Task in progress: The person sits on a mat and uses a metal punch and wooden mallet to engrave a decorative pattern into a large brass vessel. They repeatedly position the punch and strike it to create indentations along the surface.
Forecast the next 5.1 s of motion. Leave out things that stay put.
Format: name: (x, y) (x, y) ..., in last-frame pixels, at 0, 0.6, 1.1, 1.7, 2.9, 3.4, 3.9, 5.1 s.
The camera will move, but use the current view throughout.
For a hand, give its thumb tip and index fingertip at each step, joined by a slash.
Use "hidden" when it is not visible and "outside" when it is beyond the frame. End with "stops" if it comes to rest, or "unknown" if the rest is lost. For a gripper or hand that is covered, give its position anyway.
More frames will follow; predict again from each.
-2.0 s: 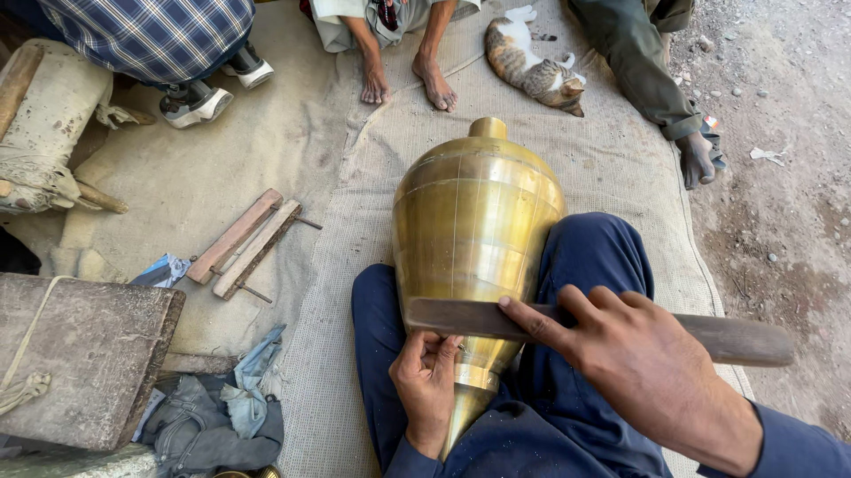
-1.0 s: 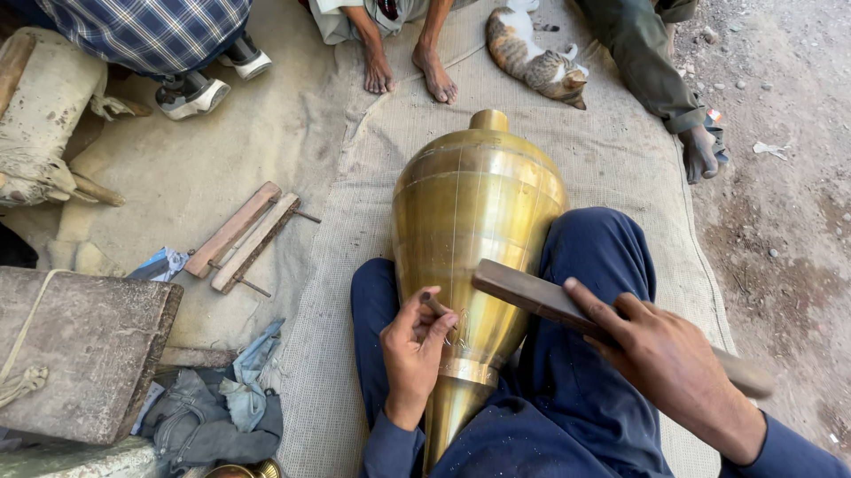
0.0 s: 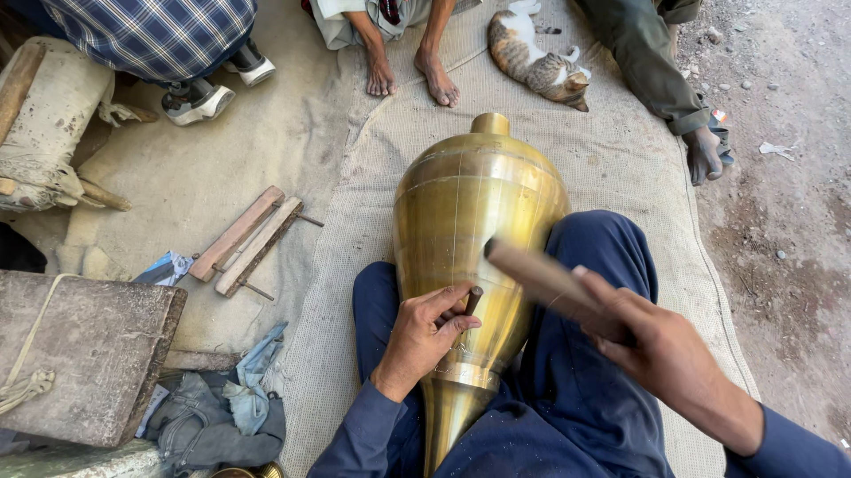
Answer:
flat wooden mallet stick: (598, 312) (600, 311) (602, 314) (606, 326) (624, 324) (623, 317) (556, 301) (617, 337)
small metal punch: (471, 304) (469, 307) (467, 310) (449, 333) (448, 314) (427, 304) (419, 314) (475, 304)
left hand: (474, 321)/(474, 283) (476, 325)/(473, 285) (474, 330)/(471, 291) (462, 325)/(456, 314) (461, 320)/(442, 291) (442, 309)/(423, 283) (440, 311)/(409, 293) (474, 314)/(492, 290)
right hand: (583, 338)/(570, 260) (585, 344)/(573, 267) (592, 349)/(573, 280) (581, 354)/(538, 288) (582, 341)/(521, 282) (583, 337)/(550, 271) (542, 319)/(458, 259) (599, 365)/(621, 304)

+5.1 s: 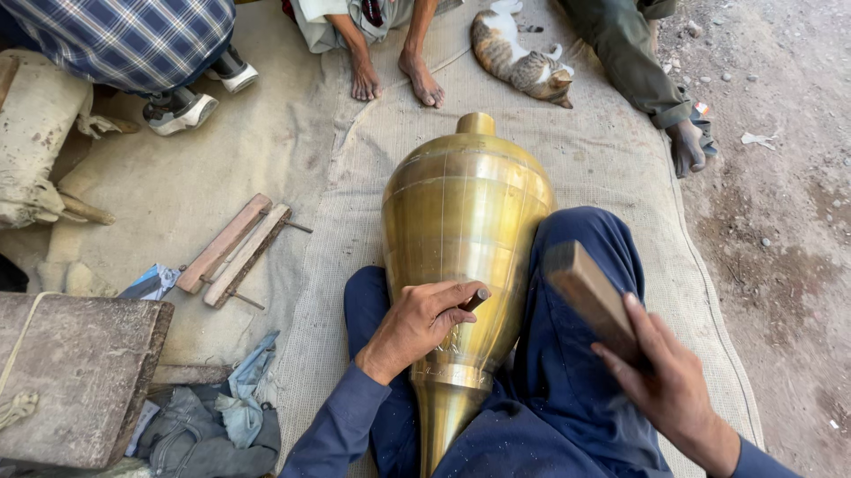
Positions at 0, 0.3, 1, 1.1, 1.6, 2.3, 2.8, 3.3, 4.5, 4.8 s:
large brass vessel: (465, 250) (465, 250) (465, 250) (465, 250) (465, 250) (465, 250) (465, 250) (465, 250) (456, 245) (449, 235)
flat wooden mallet stick: (614, 325) (611, 344) (593, 287) (587, 290) (563, 300) (616, 290) (592, 289) (679, 321) (629, 356) (617, 365)
small metal punch: (473, 300) (482, 302) (447, 296) (438, 300) (442, 300) (446, 300) (455, 301) (453, 220) (488, 182) (460, 169)
left hand: (473, 311)/(490, 285) (478, 320)/(491, 288) (464, 309)/(447, 280) (455, 310)/(439, 286) (443, 316)/(422, 298) (464, 313)/(449, 284) (466, 317)/(454, 282) (470, 237)/(463, 209) (501, 189)/(497, 174) (472, 175)/(469, 156)
right hand: (599, 354)/(617, 292) (597, 369)/(605, 303) (571, 321)/(532, 259) (563, 314)/(512, 251) (541, 324)/(467, 270) (573, 325)/(539, 252) (577, 334)/(562, 255) (658, 321)/(662, 328) (622, 395)/(614, 397) (585, 396)/(590, 400)

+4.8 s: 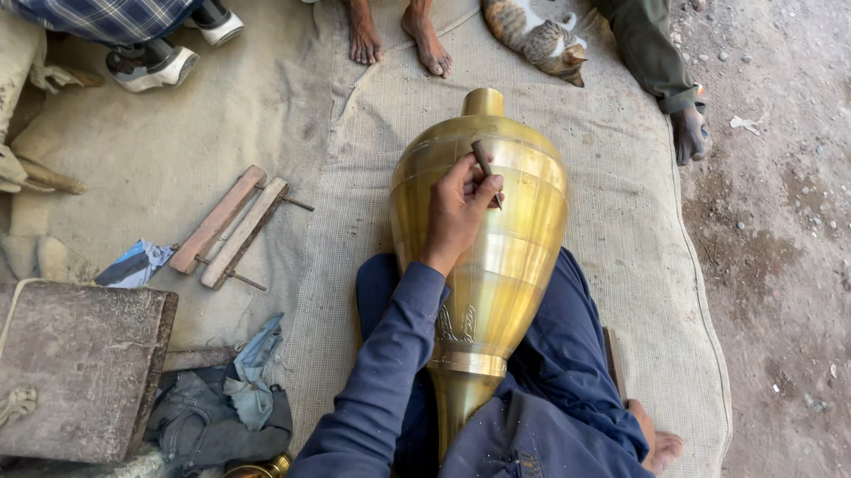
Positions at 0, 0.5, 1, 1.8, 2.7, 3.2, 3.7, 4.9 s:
large brass vessel: (477, 239) (493, 242) (492, 257) (492, 239) stops
flat wooden mallet stick: (613, 361) (613, 361) (613, 361) (613, 361) (603, 352) (616, 336) (637, 311) (640, 300)
small metal punch: (487, 171) (446, 172) (390, 293) (404, 301) (529, 280) (528, 279) (515, 275) (497, 275)
left hand: (500, 179)/(496, 157) (459, 171)/(455, 156) (400, 287)/(406, 266) (408, 304)/(401, 295) (521, 298)/(548, 266) (518, 298)/(540, 264) (513, 296)/(526, 258) (503, 296)/(504, 253)
right hand: (583, 378)/(583, 379) (608, 225)/(599, 217) (602, 147)/(541, 150) (606, 363)/(630, 354) (590, 363)/(614, 313) (611, 359)/(637, 309) (617, 343)/(636, 290) (621, 329)/(611, 270)

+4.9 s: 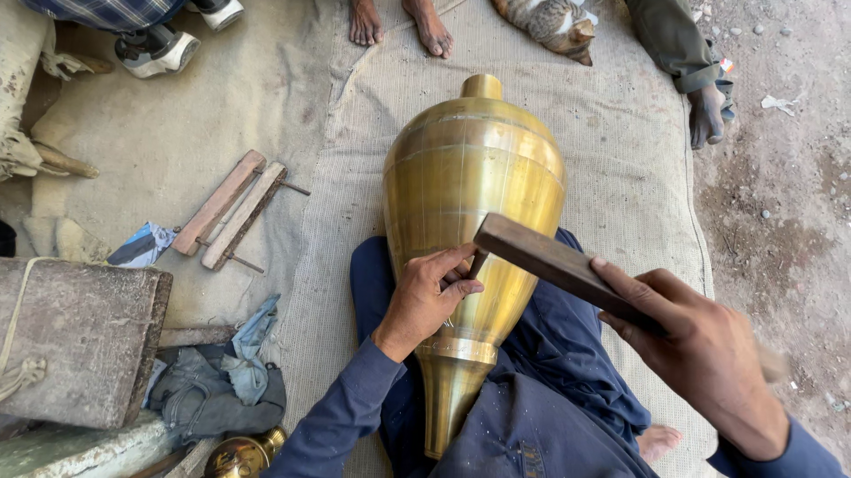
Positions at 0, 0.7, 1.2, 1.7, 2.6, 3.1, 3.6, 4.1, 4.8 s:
flat wooden mallet stick: (622, 295) (608, 282) (622, 307) (601, 289) (596, 303) (611, 317) (608, 322) (607, 351) (612, 376)
small metal punch: (475, 266) (472, 267) (465, 275) (463, 273) (466, 279) (471, 285) (470, 291) (475, 300) (482, 315)
left hand: (481, 288)/(482, 242) (480, 289)/(477, 246) (476, 293)/(473, 252) (473, 294)/(466, 254) (475, 301)/(471, 258) (476, 308)/(478, 264) (474, 307)/(478, 275) (475, 318)/(484, 282) (472, 328)/(494, 302)
right hand: (600, 325)/(591, 262) (595, 325)/(590, 254) (586, 327)/(576, 255) (586, 325)/(578, 255) (580, 327)/(578, 252) (584, 344)/(579, 273) (581, 351)/(585, 280) (589, 377)/(599, 311) (585, 392)/(611, 339)

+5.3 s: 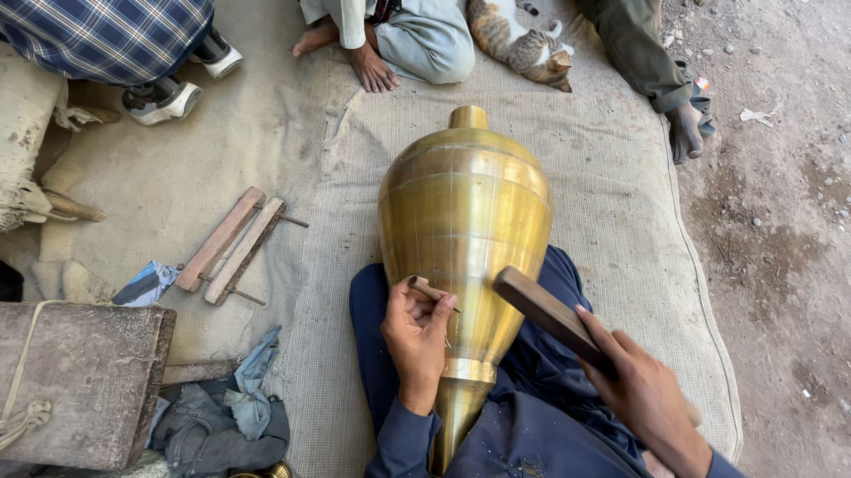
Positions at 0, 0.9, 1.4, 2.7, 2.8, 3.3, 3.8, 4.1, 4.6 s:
flat wooden mallet stick: (594, 347) (612, 284) (588, 277) (620, 313) (610, 308) (612, 314) (609, 308) (608, 305) (611, 317)
small metal punch: (433, 293) (448, 290) (457, 285) (472, 291) (471, 289) (474, 297) (474, 297) (475, 299) (475, 304)
left hand: (451, 295)/(427, 277) (466, 293)/(444, 263) (474, 297)/(457, 259) (484, 311)/(476, 267) (482, 310)/(476, 270) (485, 317)/(480, 273) stops
right hand: (580, 367)/(583, 304) (572, 290)/(505, 248) (575, 308)/(542, 244) (590, 337)/(585, 258) (589, 336)/(583, 258) (589, 335)/(583, 262) (588, 335)/(577, 269) (584, 336)/(579, 264) (587, 346)/(573, 274)

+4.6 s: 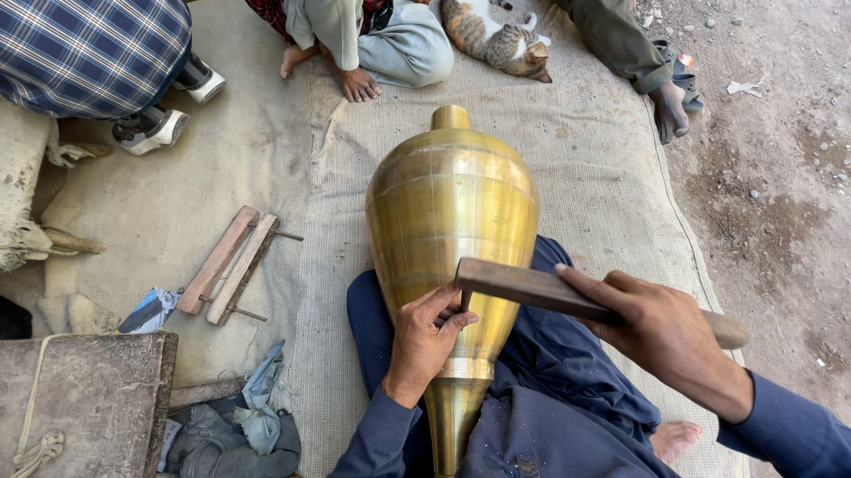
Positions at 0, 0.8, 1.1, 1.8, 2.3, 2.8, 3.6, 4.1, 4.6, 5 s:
flat wooden mallet stick: (598, 303) (604, 308) (591, 305) (596, 310) (613, 327) (576, 325) (581, 289) (553, 261) (604, 278) (608, 298)
small metal punch: (465, 301) (465, 305) (464, 305) (461, 311) (457, 319) (451, 334) (430, 297) (438, 291) (447, 287) (455, 293)
left hand: (478, 320)/(469, 276) (478, 322)/(470, 279) (477, 323)/(467, 285) (473, 324)/(461, 291) (472, 330)/(456, 294) (471, 336)/(459, 324) (448, 301)/(425, 276) (455, 300)/(431, 270) (465, 302)/(448, 266) (469, 307)/(456, 263)
right hand: (577, 333)/(558, 263) (584, 335)/(570, 264) (581, 340)/(564, 274) (579, 342)/(560, 274) (583, 355)/(548, 289) (578, 351)/(542, 292) (573, 310)/(547, 249) (555, 289)/(502, 232) (570, 305)/(530, 238) (573, 323)/(547, 259)

